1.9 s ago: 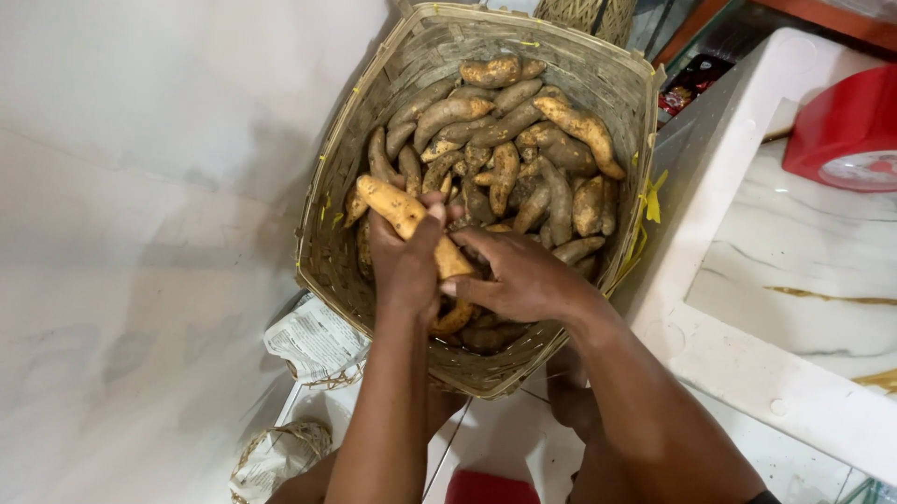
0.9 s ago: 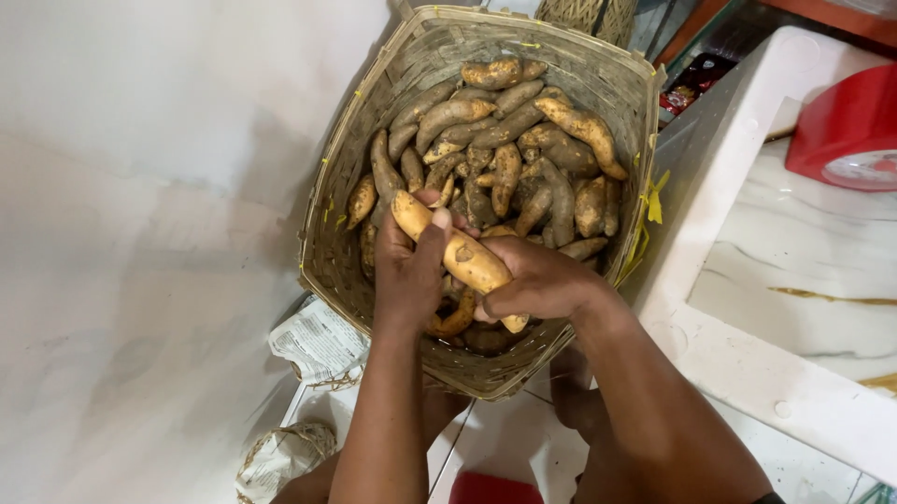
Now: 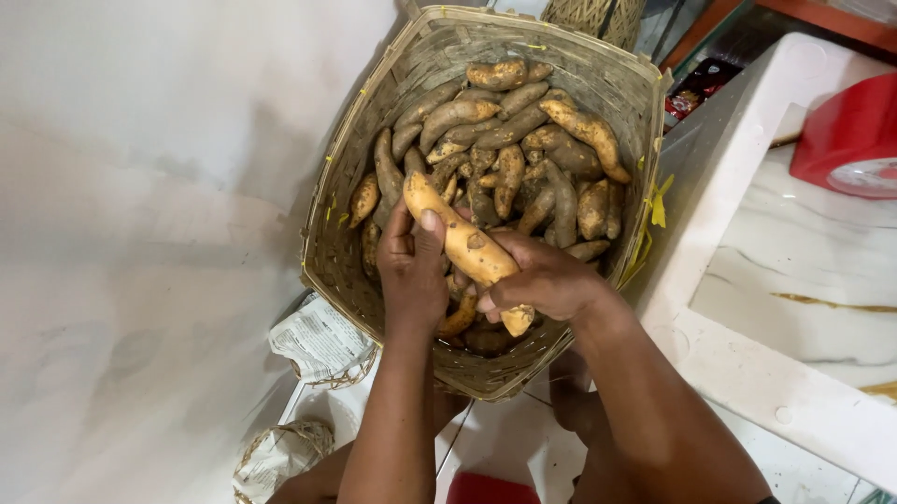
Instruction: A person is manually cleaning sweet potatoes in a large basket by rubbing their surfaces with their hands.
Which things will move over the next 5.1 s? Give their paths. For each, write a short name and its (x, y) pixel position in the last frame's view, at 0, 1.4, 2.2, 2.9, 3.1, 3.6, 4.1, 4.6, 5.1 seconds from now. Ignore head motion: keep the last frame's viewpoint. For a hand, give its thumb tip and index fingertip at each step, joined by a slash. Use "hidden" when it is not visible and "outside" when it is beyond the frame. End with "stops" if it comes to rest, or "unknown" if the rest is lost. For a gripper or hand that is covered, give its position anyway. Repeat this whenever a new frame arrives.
long pale orange sweet potato: (468, 249) (464, 245) (459, 245) (453, 240) (453, 242) stops
left hand: (425, 213)/(420, 180) (433, 225)/(407, 184) (422, 217)/(408, 187) (425, 215)/(393, 184) (434, 218)/(392, 184) (420, 216)/(397, 187) (426, 210)/(404, 187) (406, 203)/(418, 195) (470, 225)/(443, 195)
right hand: (479, 304)/(464, 272) (483, 289)/(471, 258) (478, 297)/(469, 275) (455, 311)/(457, 260) (453, 315)/(460, 257) (453, 308)/(462, 249) (448, 313)/(462, 255) (447, 316)/(456, 263) (435, 319)/(453, 259)

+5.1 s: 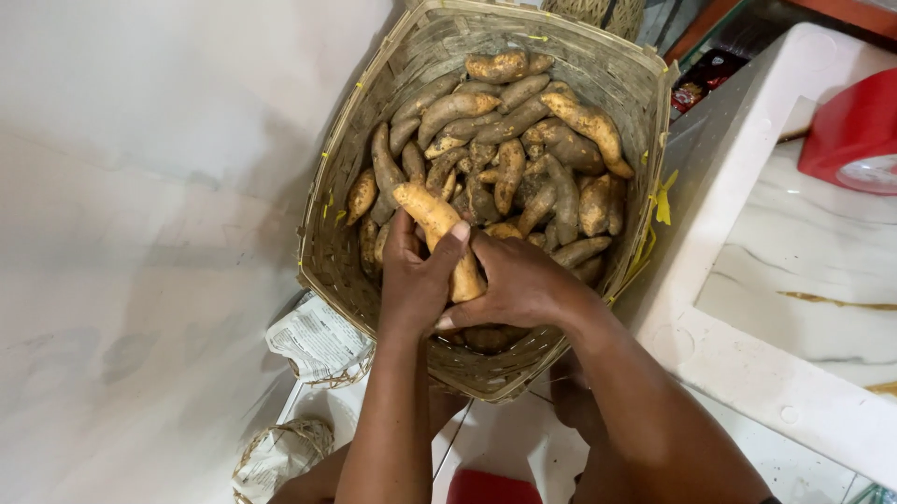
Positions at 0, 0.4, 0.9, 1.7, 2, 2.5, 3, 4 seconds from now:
left hand: (472, 224)/(443, 193) (434, 211)/(434, 205) (470, 223)/(440, 204) (463, 215)/(434, 198) (398, 197)/(437, 209) (413, 202)/(438, 212) (467, 211)/(456, 205) (468, 196)/(456, 210)
right hand: (437, 322)/(454, 259) (442, 323)/(464, 259) (458, 319)/(475, 286) (465, 303)/(480, 280) (462, 306)/(471, 279) (462, 312)/(471, 289) (461, 299)/(471, 282) (466, 270)/(481, 215)

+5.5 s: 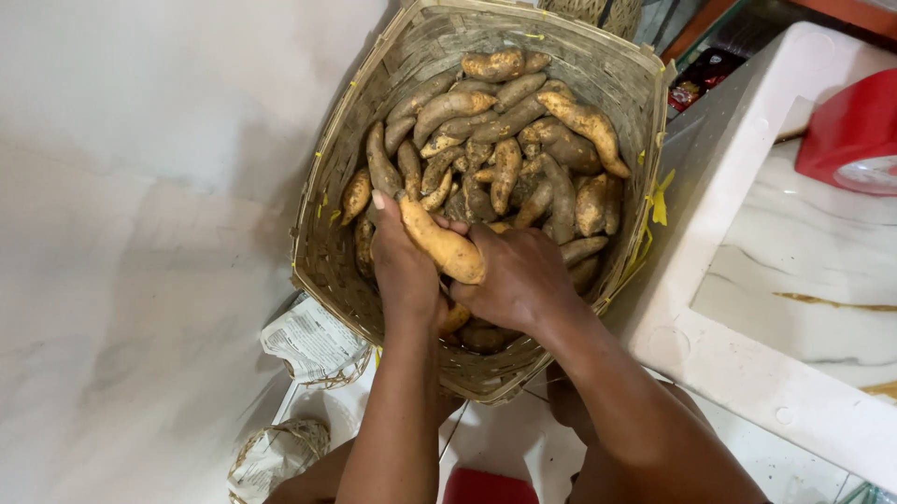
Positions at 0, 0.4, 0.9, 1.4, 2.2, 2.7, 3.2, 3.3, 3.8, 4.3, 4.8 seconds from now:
long pale orange sweet potato: (451, 252) (453, 256) (439, 253) (458, 212) (483, 253) (491, 265) (494, 262) (493, 262) (490, 263) (492, 270) (504, 276)
left hand: (375, 193)/(443, 221) (404, 202)/(431, 212) (371, 197)/(410, 194) (440, 186)/(451, 177) (453, 229)/(485, 230) (471, 254)/(513, 267) (484, 258)/(498, 237) (490, 265)/(494, 237) (486, 278)/(492, 235) (471, 267)/(500, 248) (495, 275)/(505, 238)
right hand: (459, 294)/(469, 254) (450, 309)/(460, 267) (450, 290)/(455, 257) (460, 233)/(462, 225) (487, 208)/(478, 191) (474, 221)/(471, 208) (480, 218)/(476, 218) (486, 208)/(480, 220) (475, 224)/(475, 205) (477, 223)/(478, 229) (498, 181)/(479, 227)

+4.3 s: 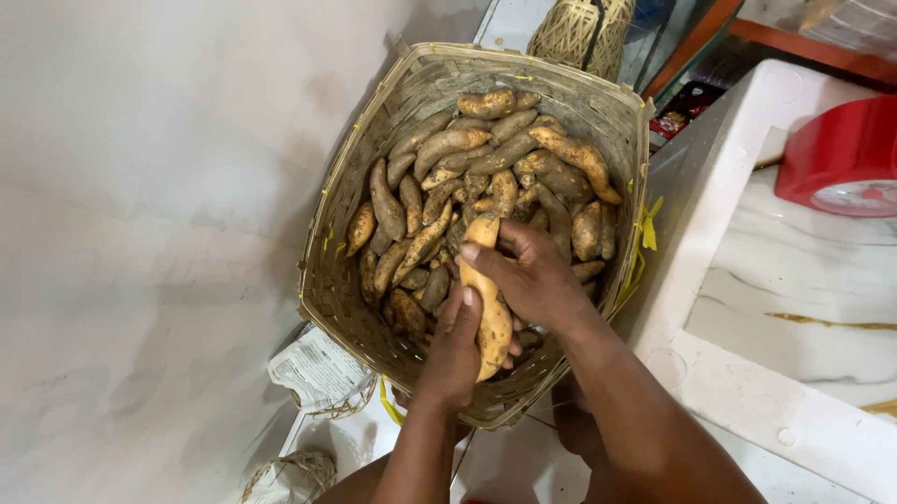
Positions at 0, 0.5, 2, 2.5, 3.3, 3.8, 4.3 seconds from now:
long pale orange sweet potato: (486, 295) (497, 301) (501, 283) (487, 281) (500, 281) (504, 275) (510, 276)
left hand: (466, 293)/(495, 274) (488, 300)/(499, 265) (488, 297)/(494, 260) (482, 296)/(486, 264) (494, 293)/(512, 296) (509, 293)/(501, 274) (497, 299)/(507, 284)
right hand: (469, 251)/(471, 256) (487, 213)/(471, 255) (509, 210)/(480, 259) (482, 226)/(463, 248) (510, 201)/(477, 249) (513, 207)/(476, 255) (529, 199)/(490, 249)

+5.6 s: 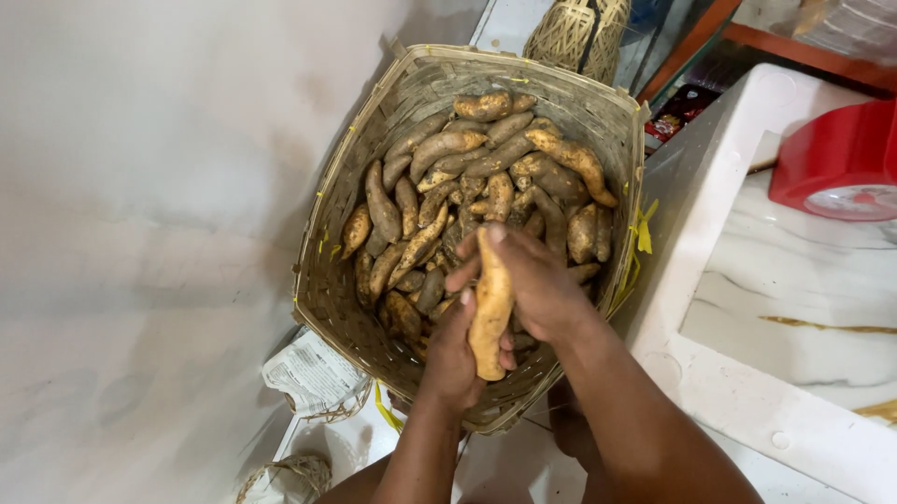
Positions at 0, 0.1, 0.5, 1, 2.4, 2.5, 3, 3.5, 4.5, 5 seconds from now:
long pale orange sweet potato: (492, 301) (477, 296) (497, 288) (488, 321) (493, 321) (487, 314) (487, 302) (507, 356) (493, 294) (491, 290)
left hand: (465, 293)/(506, 308) (450, 281)/(497, 308) (498, 301)/(502, 284) (466, 310)/(515, 335) (484, 340)/(515, 354) (504, 352)/(504, 349) (521, 334)/(498, 315) (516, 430)/(532, 409) (519, 339)/(510, 300) (520, 329)/(505, 287)
right hand: (494, 224)/(454, 264) (454, 260)/(445, 245) (495, 238)/(468, 269) (472, 306)/(467, 273) (473, 294)/(471, 288) (458, 284)/(467, 284) (447, 259)/(460, 272) (483, 331)/(486, 332) (505, 216)/(459, 277) (478, 232)/(471, 246)

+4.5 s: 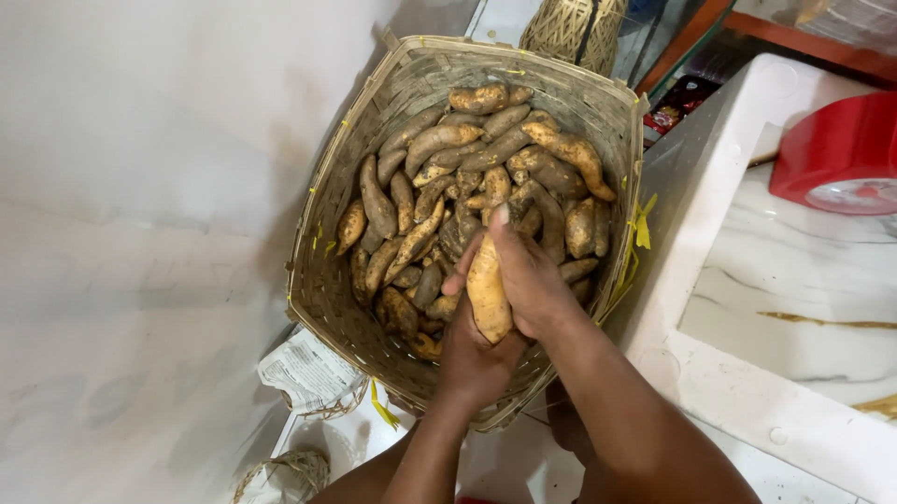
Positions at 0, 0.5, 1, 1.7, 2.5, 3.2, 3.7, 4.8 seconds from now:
long pale orange sweet potato: (488, 290) (486, 286) (451, 277) (483, 304) (477, 275) (475, 263) (458, 254) (477, 273)
left hand: (514, 335)/(505, 295) (516, 325)/(501, 283) (421, 276)/(449, 267) (461, 299)/(483, 292) (451, 271)/(483, 272) (455, 273)/(465, 278) (432, 260)/(469, 265) (452, 288)/(496, 300)
right hand: (500, 211)/(453, 274) (472, 227)/(465, 241) (440, 260)/(444, 235) (477, 220)/(446, 240) (482, 220)/(455, 213) (463, 237)/(443, 228) (459, 235)/(440, 238) (475, 222)/(455, 229)

